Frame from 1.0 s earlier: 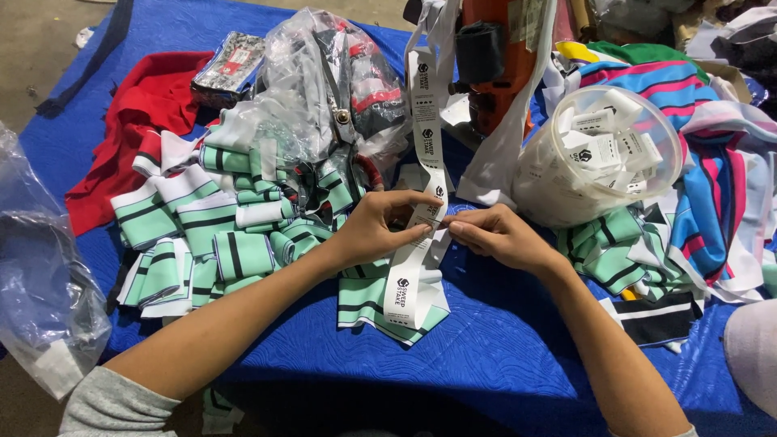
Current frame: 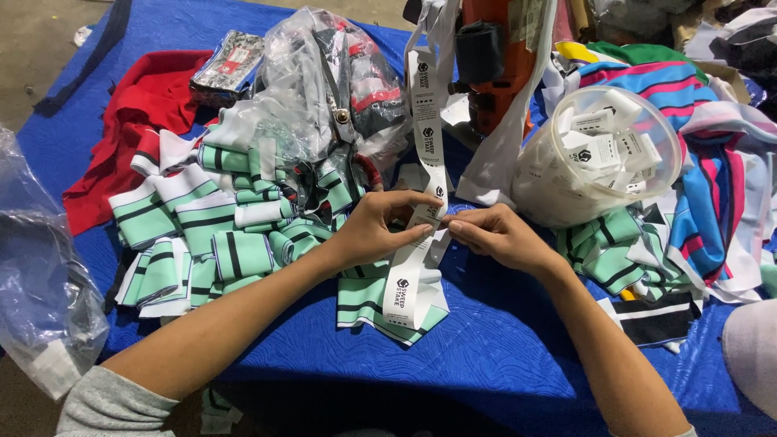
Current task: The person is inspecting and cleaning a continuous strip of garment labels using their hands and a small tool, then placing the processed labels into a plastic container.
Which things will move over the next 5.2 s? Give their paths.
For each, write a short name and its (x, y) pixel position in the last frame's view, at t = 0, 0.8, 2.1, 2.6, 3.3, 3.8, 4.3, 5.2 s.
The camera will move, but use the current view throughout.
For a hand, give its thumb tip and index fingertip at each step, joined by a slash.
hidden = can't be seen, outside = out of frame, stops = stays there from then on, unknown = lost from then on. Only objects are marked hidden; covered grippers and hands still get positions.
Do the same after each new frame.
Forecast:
long white printed label strip: (429, 164) (431, 164) (433, 162) (432, 160) (422, 146) (423, 140) (428, 145) (430, 157)
short white label piece: hidden hidden hidden hidden (429, 259) (432, 261) (546, 136) (587, 98)
small black thread snips: (446, 223) (443, 221) (437, 221) (435, 220) (474, 190) (463, 204) stops
left hand: (429, 231)/(442, 200) (430, 231)/(444, 202) (431, 232)/(446, 203) (431, 234)/(446, 202) (426, 216)/(425, 167) (428, 217)/(427, 168) (435, 232)/(447, 211) (437, 265)/(449, 257)
right hand: (451, 225)/(447, 249) (449, 226)/(444, 246) (439, 224)/(452, 253) (440, 223)/(455, 251) (466, 191)/(465, 175) (439, 230)/(440, 221) (566, 175)/(582, 125) (603, 133)/(621, 138)

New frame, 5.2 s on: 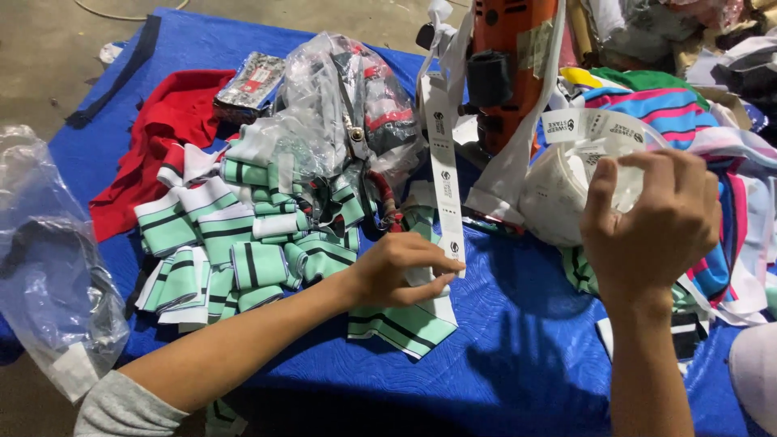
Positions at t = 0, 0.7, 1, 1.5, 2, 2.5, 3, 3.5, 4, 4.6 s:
short white label piece: (595, 126) (616, 131) (622, 140) stops
small black thread snips: (489, 226) (489, 226) (489, 226) (489, 226) (489, 226) (480, 219) (489, 209) (477, 237) (480, 239) (490, 222)
left hand: (449, 280)/(461, 273) (455, 316)/(460, 312) (454, 281)/(469, 250) (443, 247)/(445, 221) (435, 220)/(443, 192) (432, 226)/(439, 193) (426, 218)/(440, 202) (436, 228)/(444, 202) (440, 238)/(449, 211) (444, 240)/(450, 224)
right hand: (610, 159)/(628, 164) (570, 120)/(577, 196) (566, 143)/(584, 172) (457, 251)/(451, 226) (454, 229)/(446, 220) (480, 222)/(481, 205) (493, 213)/(489, 205) (473, 225)/(487, 260) (468, 232)/(489, 271) (503, 206)/(476, 236)

